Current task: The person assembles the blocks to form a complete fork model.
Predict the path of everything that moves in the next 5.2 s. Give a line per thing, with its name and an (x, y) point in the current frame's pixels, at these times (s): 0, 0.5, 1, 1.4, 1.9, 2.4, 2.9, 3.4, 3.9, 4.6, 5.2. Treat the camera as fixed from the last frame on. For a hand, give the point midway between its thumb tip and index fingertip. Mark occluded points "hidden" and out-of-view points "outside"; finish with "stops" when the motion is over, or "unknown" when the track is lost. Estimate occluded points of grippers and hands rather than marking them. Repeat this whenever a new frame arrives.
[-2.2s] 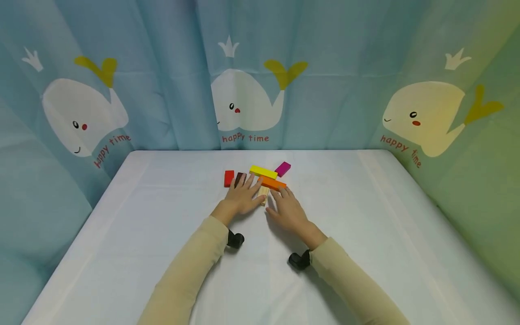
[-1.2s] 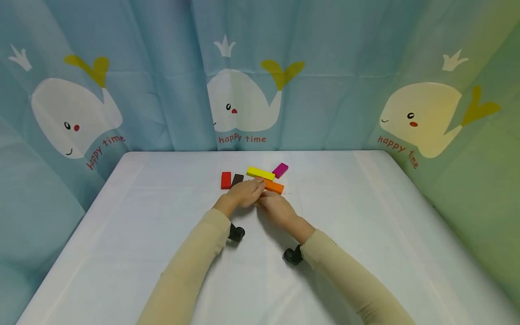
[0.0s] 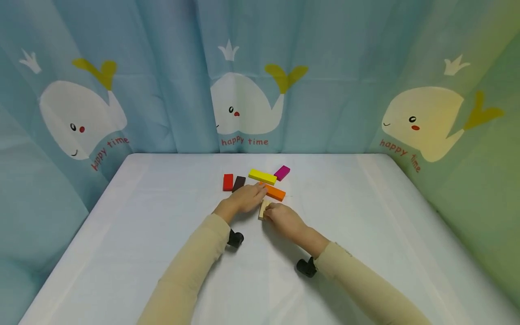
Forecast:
natural wood block: (265, 209) (267, 219) (269, 224) (271, 227) (273, 229) (274, 231) (274, 233) (274, 235) stops
orange block: (272, 191) (272, 195) (271, 197) (271, 198) (270, 199) (270, 200) (270, 202) (270, 204) stops
left hand: (277, 188) (276, 189) (275, 191) (286, 197) (287, 202) (286, 203) (285, 203) (283, 207) (282, 210) (282, 212) (282, 205)
right hand: (276, 219) (278, 227) (281, 234) (284, 237) (286, 239) (287, 241) (287, 242) (286, 244) stops

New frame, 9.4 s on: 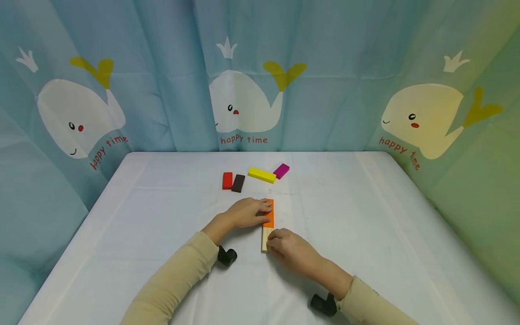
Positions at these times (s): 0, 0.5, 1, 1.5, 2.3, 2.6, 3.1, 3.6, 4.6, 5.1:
right hand: (280, 249) (280, 240) (287, 212) (284, 199) (283, 182) (281, 181) (282, 180) (283, 184) (285, 187) (286, 189)

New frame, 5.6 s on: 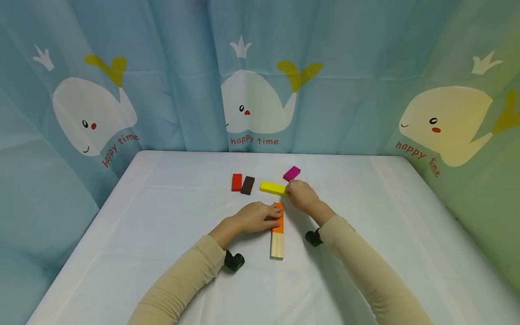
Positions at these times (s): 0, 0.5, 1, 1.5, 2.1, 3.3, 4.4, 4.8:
right hand: (298, 194) (298, 195) (299, 196) (300, 198) (301, 199) (302, 202) stops

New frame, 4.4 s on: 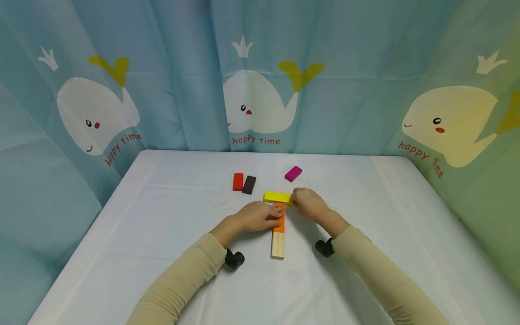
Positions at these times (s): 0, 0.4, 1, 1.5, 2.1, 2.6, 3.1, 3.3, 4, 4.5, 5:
left hand: (293, 220) (293, 219) (293, 219) (293, 219) (293, 211) stops
right hand: (303, 204) (302, 204) (302, 205) (302, 205) (301, 193) (305, 182) (303, 181) (304, 181) (303, 184) stops

